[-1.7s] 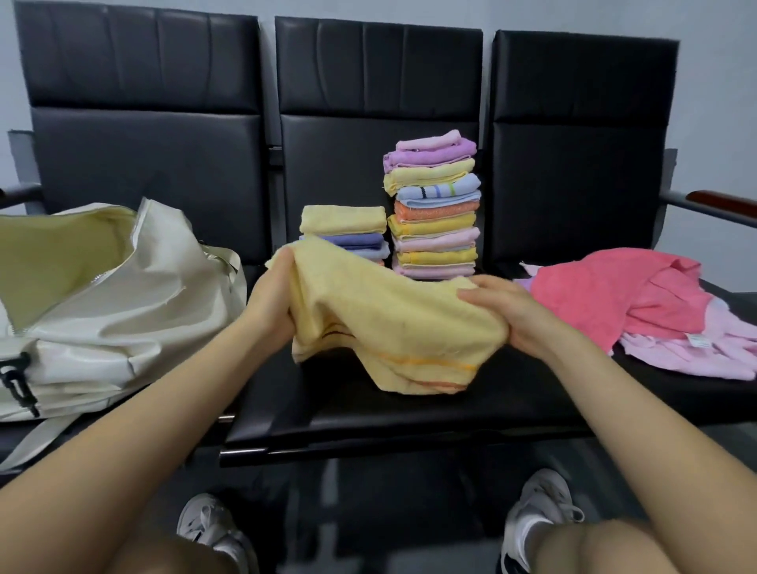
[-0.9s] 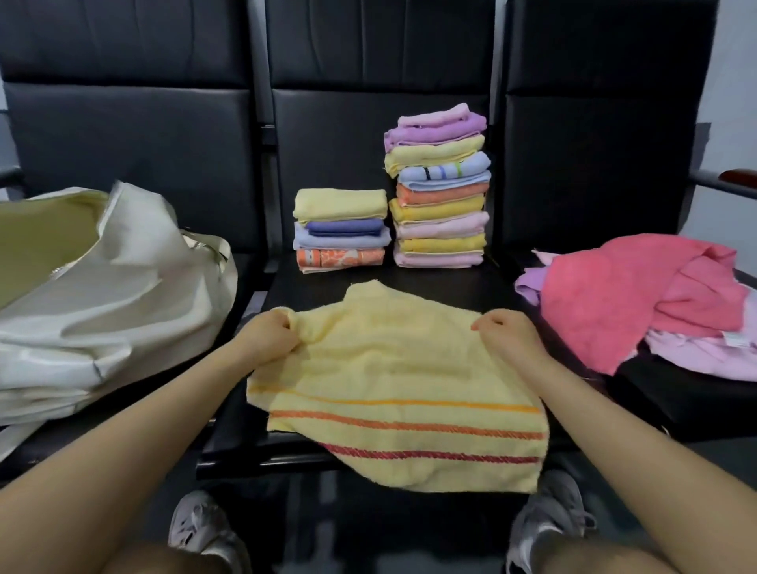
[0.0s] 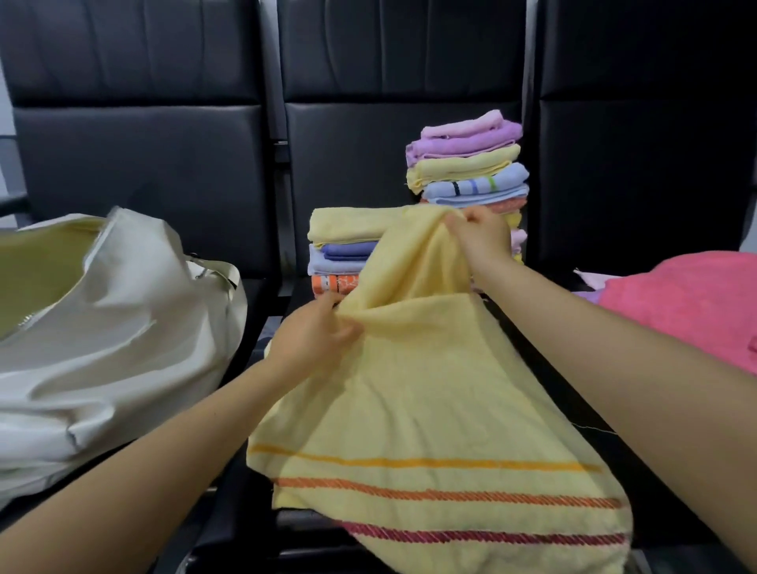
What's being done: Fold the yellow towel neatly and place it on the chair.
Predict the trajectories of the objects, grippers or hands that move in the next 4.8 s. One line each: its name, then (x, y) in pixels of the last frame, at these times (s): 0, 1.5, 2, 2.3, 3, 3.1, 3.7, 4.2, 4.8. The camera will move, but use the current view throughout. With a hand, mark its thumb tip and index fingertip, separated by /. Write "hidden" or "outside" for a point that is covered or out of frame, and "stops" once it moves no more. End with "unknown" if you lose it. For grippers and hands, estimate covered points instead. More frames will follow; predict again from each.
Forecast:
yellow striped towel: (426, 385) (431, 431) (440, 431) (428, 421) (416, 425) (418, 424) (424, 430) (412, 394) (406, 385)
left hand: (360, 319)/(348, 306) (306, 320)/(315, 330) (426, 305)/(435, 312) (408, 306)/(390, 308) (344, 308)/(315, 286) (344, 305)/(317, 280) (390, 557)/(393, 496) (368, 379)/(367, 389) (347, 411)/(336, 408)
right hand: (449, 213)/(451, 229) (462, 276)/(448, 282) (442, 293)/(435, 291) (472, 287)/(473, 290) (499, 291)/(506, 295) (501, 294)/(511, 290) (462, 560)/(451, 481) (461, 392)/(454, 400) (471, 409)/(474, 433)

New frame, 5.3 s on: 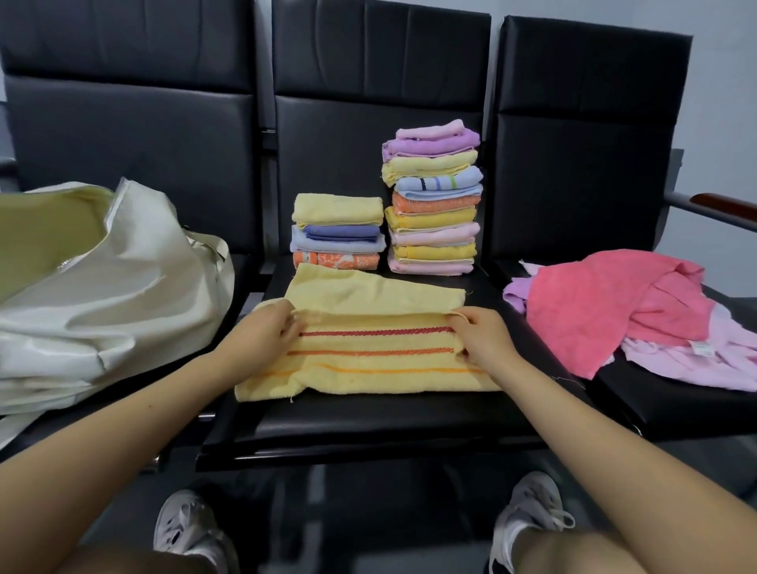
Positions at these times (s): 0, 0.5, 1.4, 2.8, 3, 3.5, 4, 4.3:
yellow striped towel: (371, 338) (366, 329) (369, 366) (398, 236) (411, 212) (396, 348) (381, 378) (370, 365)
left hand: (302, 318)/(286, 324) (324, 307)/(315, 326) (305, 285)/(305, 298) (263, 110)/(268, 122) (243, 62)/(254, 75) (300, 194)/(300, 209) (295, 273)/(292, 267) (294, 283)/(286, 282)
right hand: (450, 316)/(449, 333) (420, 322)/(431, 339) (452, 309)/(453, 319) (530, 126)/(518, 125) (556, 88)/(545, 90) (504, 213)/(510, 222) (450, 274)/(447, 271) (431, 288)/(430, 276)

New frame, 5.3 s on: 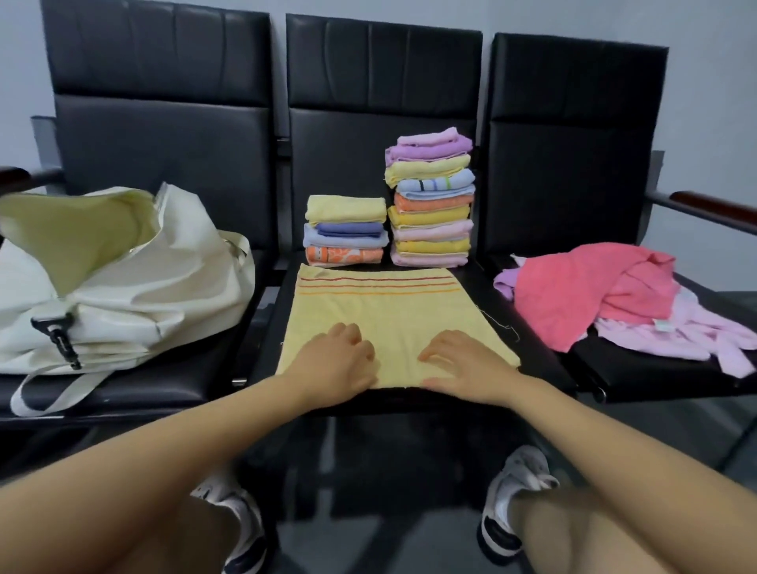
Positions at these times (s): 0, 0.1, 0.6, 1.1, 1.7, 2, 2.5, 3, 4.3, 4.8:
yellow striped towel: (388, 325) (386, 323) (387, 315) (388, 319) (388, 329) (382, 326) (383, 322) (356, 318) (351, 319) (362, 315)
left hand: (376, 369)/(372, 348) (391, 391)/(385, 360) (366, 348)/(351, 340) (316, 319)/(304, 344) (304, 284)/(306, 292) (303, 271)/(302, 258) (367, 322)/(358, 315) (336, 301)/(338, 295) (333, 303)/(337, 299) (343, 297)/(340, 311)
right hand: (421, 382)/(418, 357) (416, 393)/(405, 366) (468, 345)/(453, 353) (490, 333)/(486, 349) (474, 293)/(471, 300) (455, 284)/(466, 277) (443, 316)/(469, 317) (375, 281)/(372, 287) (369, 302)/(377, 299) (360, 311)/(368, 311)

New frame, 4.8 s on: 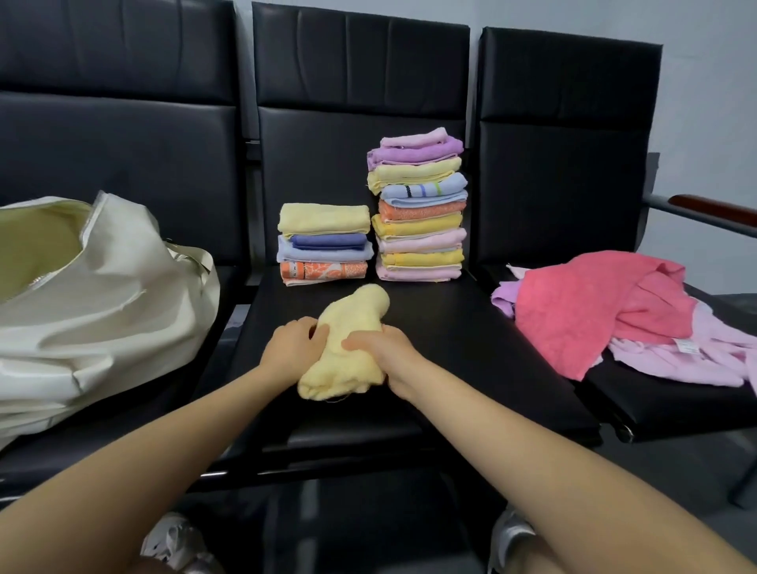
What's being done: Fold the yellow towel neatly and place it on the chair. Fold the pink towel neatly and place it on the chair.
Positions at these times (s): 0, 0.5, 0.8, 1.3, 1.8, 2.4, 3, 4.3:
yellow striped towel: (344, 341) (384, 308) (376, 306) (317, 182) (323, 201) stops
coral pink towel: (600, 303) (600, 303) (600, 303) (600, 303) (600, 303) (583, 307) (646, 225) (365, 181)
left hand: (321, 321)/(319, 337) (359, 273)/(359, 288) (361, 278)/(347, 266) (284, 176)/(263, 153) (355, 223)/(358, 206) (518, 313)/(520, 305) (527, 250)/(532, 259) outside/(306, 50)
right hand: (341, 341)/(351, 337) (414, 290)/(398, 290) (392, 321)/(390, 313) (340, 177)/(369, 158) (390, 252)/(389, 232) (596, 282)/(637, 283) (678, 86)/(653, 95) outside/(433, 1)

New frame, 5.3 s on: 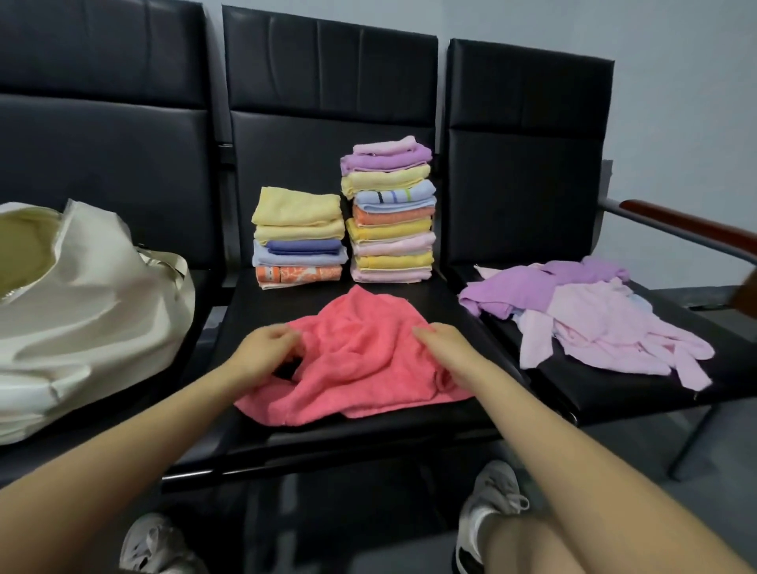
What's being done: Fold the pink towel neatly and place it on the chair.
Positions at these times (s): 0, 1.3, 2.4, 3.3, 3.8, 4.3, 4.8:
coral pink towel: (357, 361) (359, 395) (360, 374) (345, 391) (344, 374) (343, 387) (342, 383)
left hand: (296, 336)/(301, 356) (292, 339)/(264, 318) (283, 255)/(278, 263) (281, 313)/(256, 315) (260, 292)/(262, 291) (271, 307)/(267, 316) (275, 289)/(279, 302)
right hand: (413, 331)/(414, 344) (438, 330)/(438, 335) (383, 260)/(386, 266) (331, 319)/(351, 327) (362, 286)/(361, 284) (306, 328)/(328, 318) (323, 319)/(329, 309)

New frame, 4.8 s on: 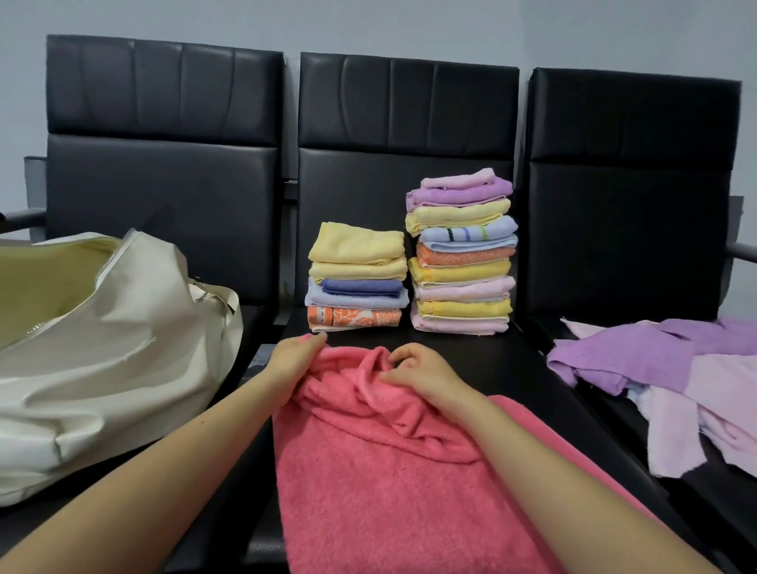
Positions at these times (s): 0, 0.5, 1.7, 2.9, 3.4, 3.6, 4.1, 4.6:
coral pink towel: (396, 467) (398, 464) (422, 476) (401, 444) (396, 428) (404, 420) (399, 406) (393, 480)
left hand: (324, 335)/(327, 351) (285, 321)/(290, 319) (328, 334)/(316, 307) (366, 465)/(359, 454) (378, 541)/(370, 513) (347, 424)/(364, 425) (342, 363)/(335, 381) (326, 398)/(314, 421)
right hand: (377, 378)/(385, 365) (411, 368)/(417, 379) (473, 347)/(484, 326) (421, 449)/(429, 446) (432, 465)/(407, 457) (458, 441)/(443, 431) (478, 379)/(472, 386) (492, 426)/(508, 449)

